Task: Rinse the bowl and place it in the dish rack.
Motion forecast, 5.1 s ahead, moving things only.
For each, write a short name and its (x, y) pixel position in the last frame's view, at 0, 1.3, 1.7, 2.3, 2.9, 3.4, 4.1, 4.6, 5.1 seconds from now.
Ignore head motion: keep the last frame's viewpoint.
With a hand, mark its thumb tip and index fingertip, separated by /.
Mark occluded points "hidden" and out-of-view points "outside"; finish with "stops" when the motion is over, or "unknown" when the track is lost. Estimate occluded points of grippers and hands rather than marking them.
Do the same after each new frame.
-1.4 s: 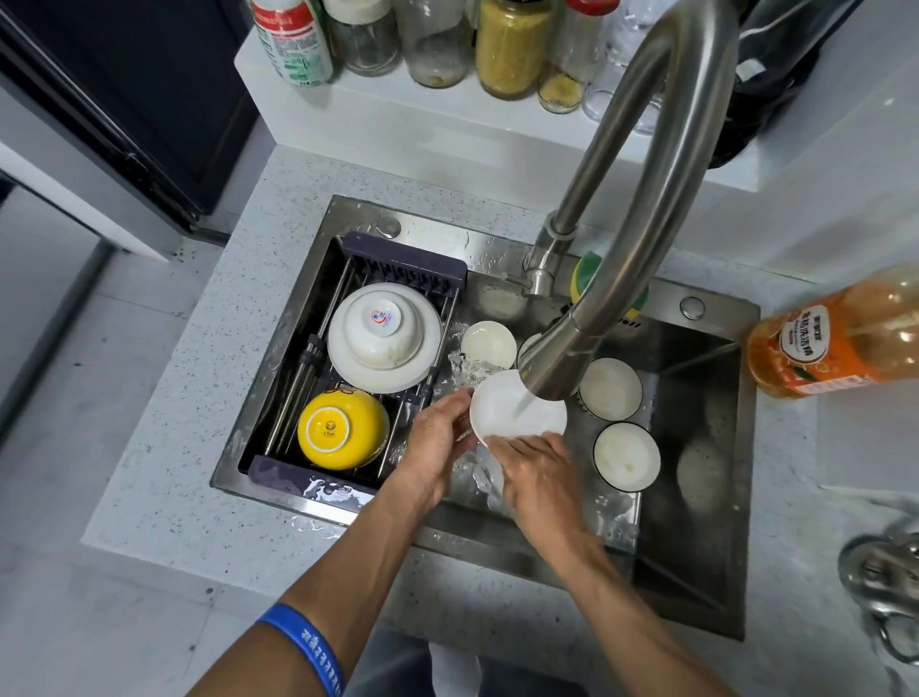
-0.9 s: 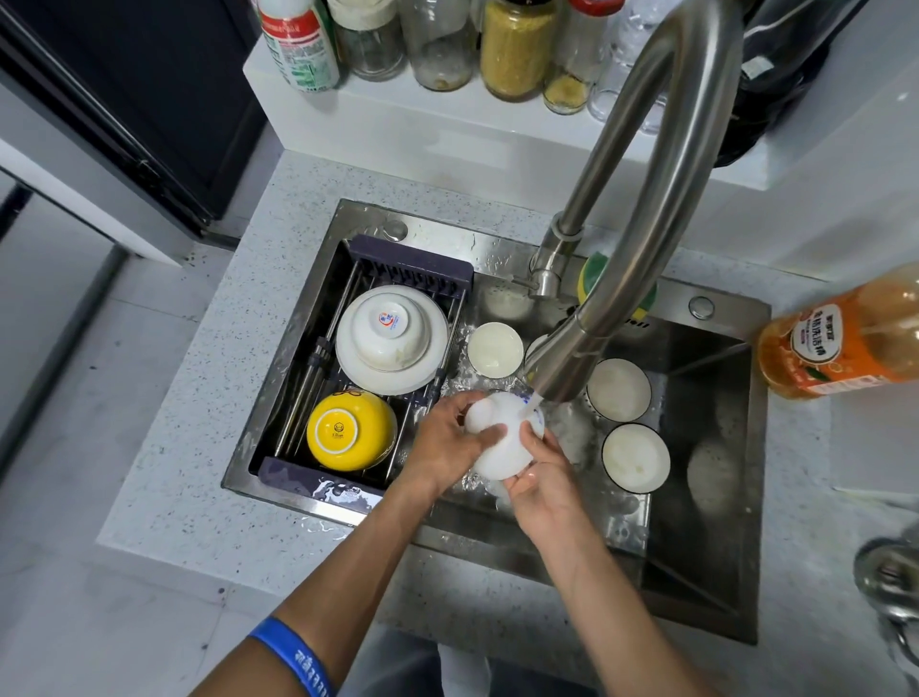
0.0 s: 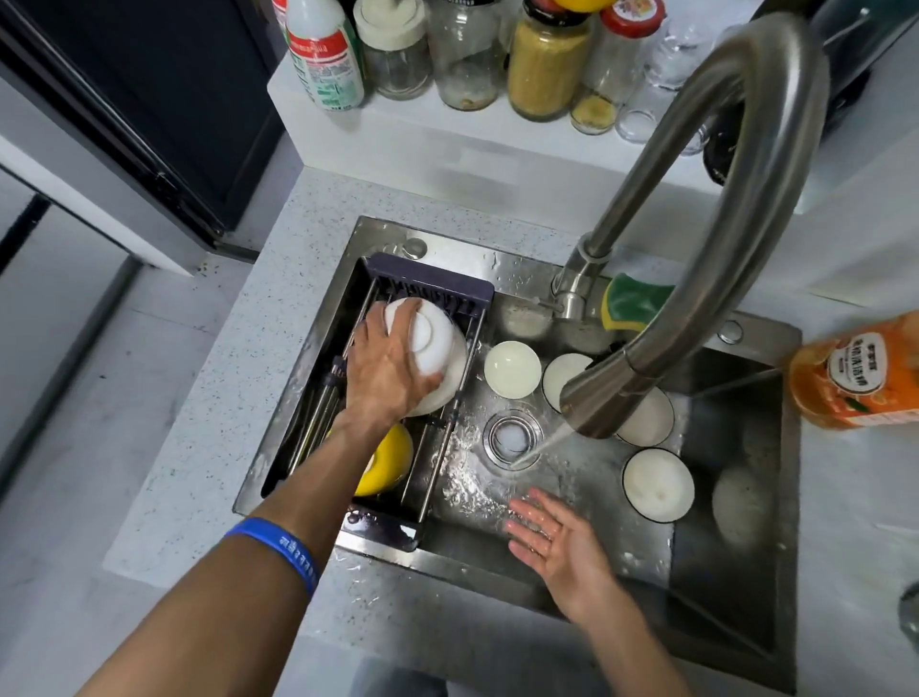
ribbed white bowl with dark rim: (658, 484) (654, 478) (537, 447) (515, 441) (559, 457) (561, 448) (549, 436) (551, 448) (568, 451)
left hand: (443, 375)/(412, 305) (509, 470)/(509, 458) (496, 469)/(503, 460) (490, 462)/(491, 436) (528, 445)/(526, 421) (498, 430)/(505, 426) (492, 432)/(505, 424) (492, 435)/(502, 423) (552, 418)/(547, 402)
right hand: (537, 496)/(523, 488) (627, 496)/(630, 494) (535, 488)/(523, 481) (517, 455)/(513, 451) (567, 464)/(557, 466) (545, 488)/(537, 473) (553, 504)/(542, 485) (550, 504)/(539, 485) (564, 459)/(562, 452)

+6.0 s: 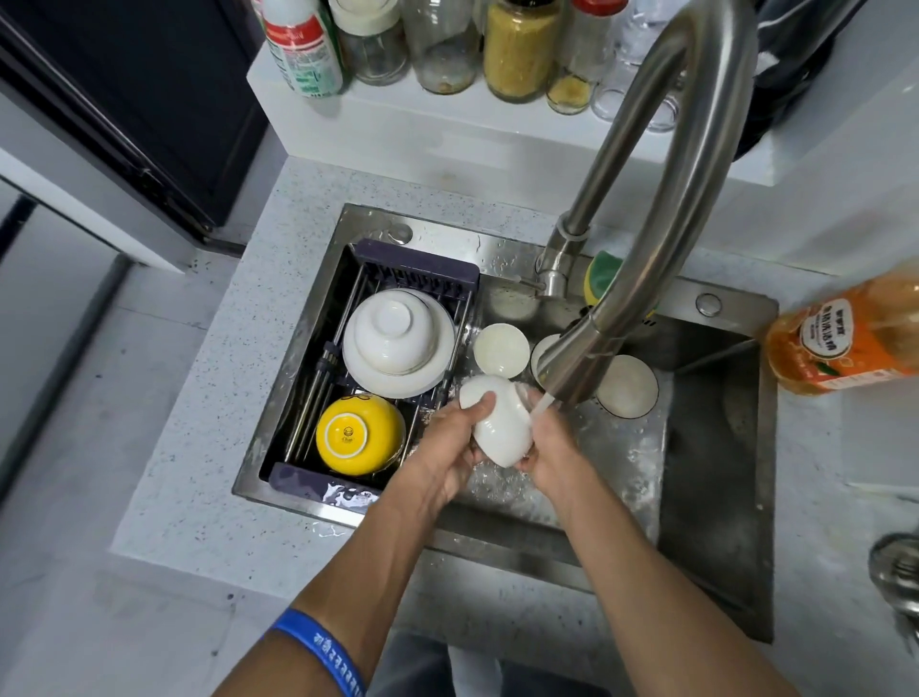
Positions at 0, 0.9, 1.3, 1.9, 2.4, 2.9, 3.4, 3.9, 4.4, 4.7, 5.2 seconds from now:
ribbed white bowl with dark rim: (498, 418) (512, 413) (529, 412) (521, 406) (527, 408) (544, 422) (513, 423) (458, 383) (402, 322) (399, 324) (391, 328)
left hand: (496, 396)/(499, 394) (489, 414)/(496, 399) (498, 388)/(511, 387) (478, 389)/(497, 392) (477, 400)/(494, 400) (535, 397)/(537, 388) (532, 449)/(501, 390) (485, 427)/(435, 339) (427, 359)/(389, 286) (427, 360)/(374, 278) (515, 427)/(520, 429)
right hand: (523, 391)/(512, 400) (535, 425)/(533, 402) (532, 475)/(513, 459) (538, 465)/(515, 447) (543, 463)/(523, 445) (539, 427)/(537, 414) (535, 412)/(522, 411) (522, 412)/(501, 416) (534, 452)/(519, 450) (529, 459)/(517, 457) (540, 417)/(546, 410)

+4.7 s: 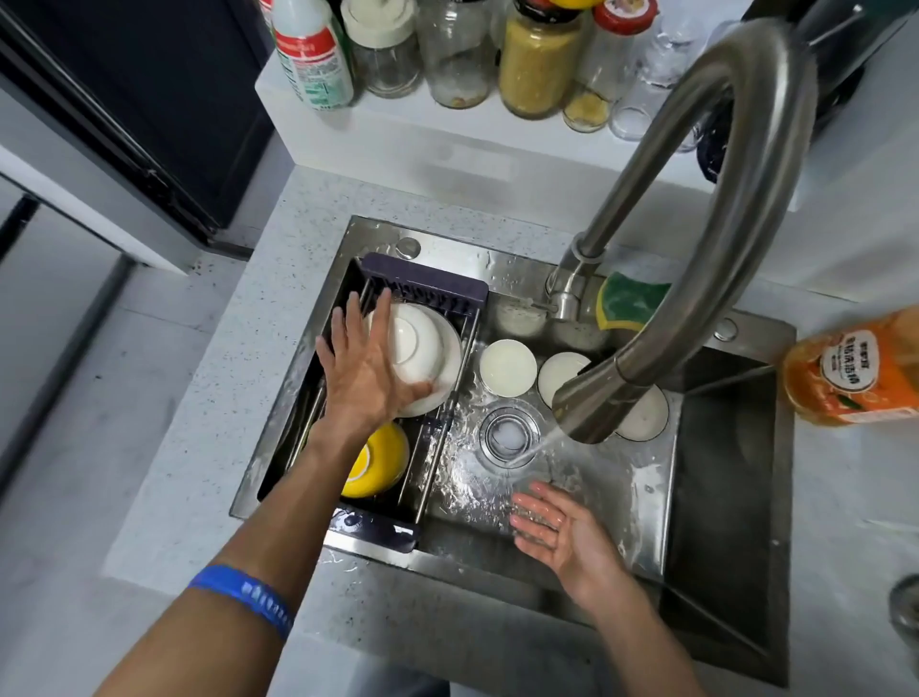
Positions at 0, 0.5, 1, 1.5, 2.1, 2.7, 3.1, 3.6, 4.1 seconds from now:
ribbed white bowl with dark rim: (563, 378) (563, 378) (543, 418) (525, 455) (554, 451) (550, 458) (567, 466) (522, 459) (533, 455)
left hand: (434, 382)/(381, 297) (524, 453)/(529, 455) (507, 461)/(514, 460) (506, 452)/(496, 426) (496, 419)/(521, 425) (499, 426)/(521, 427) (543, 426)/(553, 429) (499, 408)/(502, 421) (534, 498)/(544, 471)
right hand: (539, 489)/(525, 484) (548, 440)/(554, 431) (554, 439)/(545, 438) (529, 464)/(524, 459) (553, 517)/(538, 491) (549, 515)/(527, 492) (567, 476)/(561, 473) (546, 472)/(533, 472) (553, 461)/(547, 443)

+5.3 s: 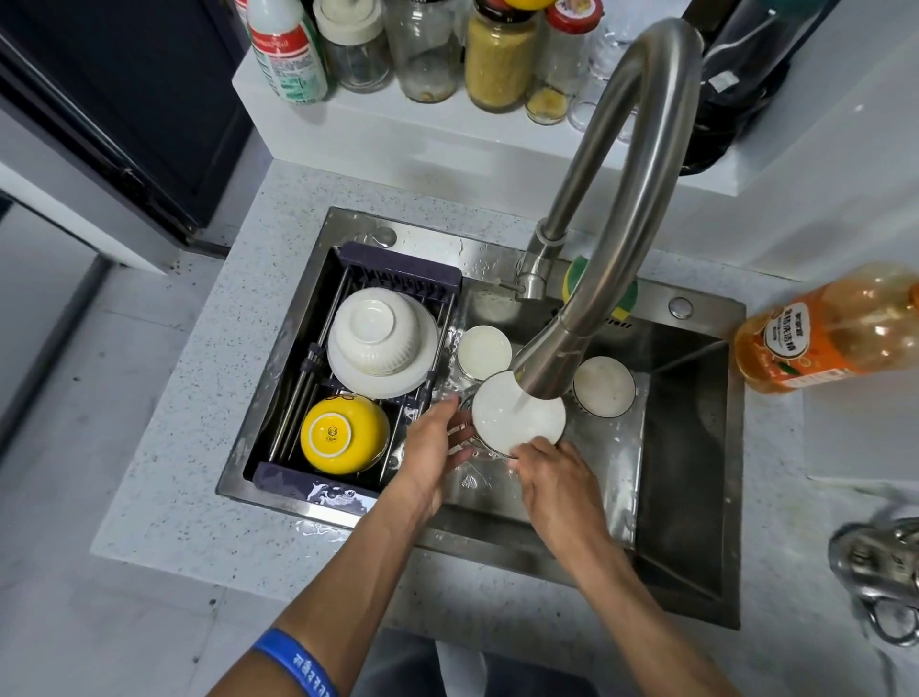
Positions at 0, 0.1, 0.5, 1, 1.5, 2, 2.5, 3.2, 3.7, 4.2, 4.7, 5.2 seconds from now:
ribbed white bowl with dark rim: (517, 414) (513, 427) (511, 410) (516, 416) (498, 411) (512, 412) (520, 410) (511, 414) (437, 435) (335, 419) (349, 427) (340, 435)
left hand: (455, 398)/(469, 399) (451, 399)/(466, 399) (461, 410)/(476, 401) (459, 413)/(472, 406) (470, 417)/(474, 405) (480, 398)/(485, 391) (489, 387)/(516, 399) (495, 411)/(495, 410) (470, 441)/(422, 395) (376, 455)/(326, 384) (379, 463)/(335, 393) (419, 353)/(370, 280)
right hand: (518, 476)/(513, 468) (517, 484)/(511, 476) (520, 474)/(508, 458) (522, 473)/(511, 460) (495, 422)/(496, 417) (536, 401)/(525, 412) (525, 420)/(518, 423) (522, 434)/(510, 430) (452, 453)/(434, 450) (458, 464)/(448, 452) (476, 477)/(467, 469) (486, 479)/(479, 469)

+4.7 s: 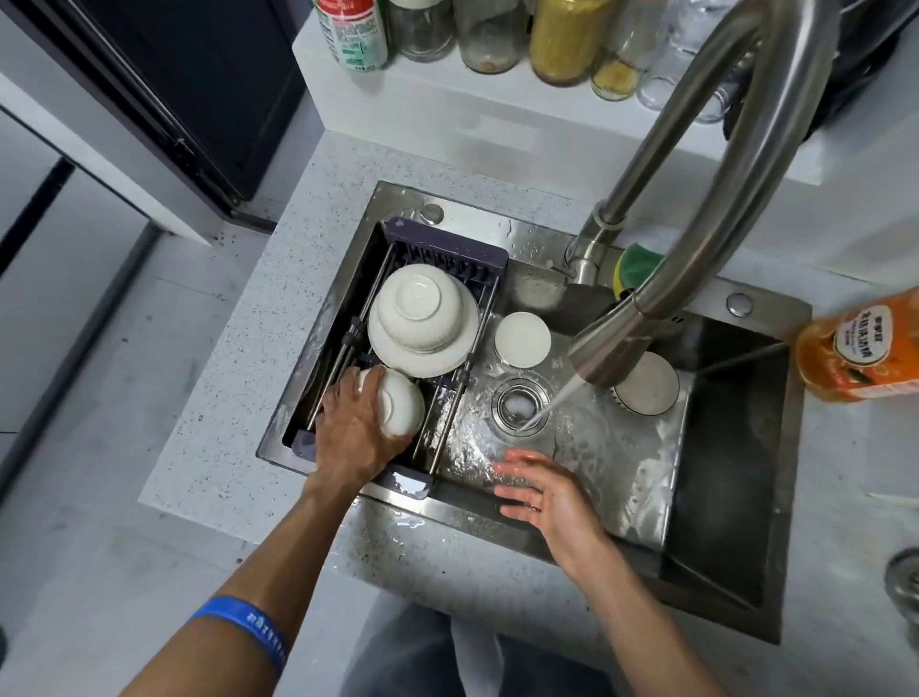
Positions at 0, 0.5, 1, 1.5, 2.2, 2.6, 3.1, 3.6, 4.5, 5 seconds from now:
ribbed white bowl with dark rim: (419, 306) (425, 300) (390, 301) (385, 399) (375, 407) stops
white bowl with dark blue stripes: (645, 384) (645, 384) (645, 384) (645, 384) (645, 384) (645, 384) (595, 388) (547, 406) (559, 398) (572, 420)
left hand: (415, 441)/(376, 368) (463, 333)/(419, 255) (427, 344)/(377, 264) (412, 437)/(376, 365) (488, 395)/(477, 370) (546, 406)/(548, 410) (525, 410)/(531, 406) (504, 414)/(506, 401) (520, 393)/(523, 390) (559, 396)/(557, 382)
right hand: (514, 463)/(504, 454) (525, 465)/(516, 455) (526, 470)/(514, 459) (520, 464)/(509, 455) (534, 453)/(523, 447) (611, 427)/(617, 424) (566, 424)/(569, 411) (529, 467)/(523, 469) (540, 415)/(541, 418) (566, 406)/(563, 418)

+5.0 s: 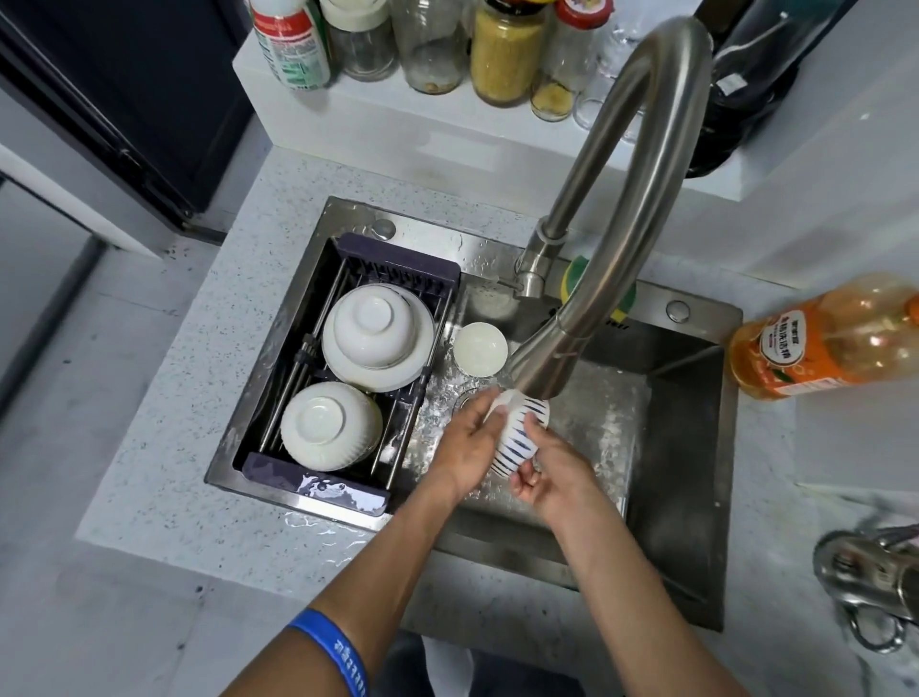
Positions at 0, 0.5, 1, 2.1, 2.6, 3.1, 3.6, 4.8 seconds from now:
white bowl with dark blue stripes: (515, 431) (520, 425) (472, 407) (522, 418) (531, 413) (521, 412) (514, 418) (493, 418)
left hand: (508, 406)/(506, 392) (480, 372)/(500, 390) (445, 387)/(465, 389) (461, 389)/(481, 395) (471, 400)/(481, 393) (487, 392)/(497, 381) (487, 360)/(502, 374) (471, 415)/(482, 392)
right hand: (515, 416)/(513, 428) (536, 415)/(527, 430) (510, 381)/(508, 397) (511, 488)/(491, 473) (519, 481)/(497, 465) (498, 431)/(490, 419) (550, 401)/(531, 389) (482, 466)/(487, 428)

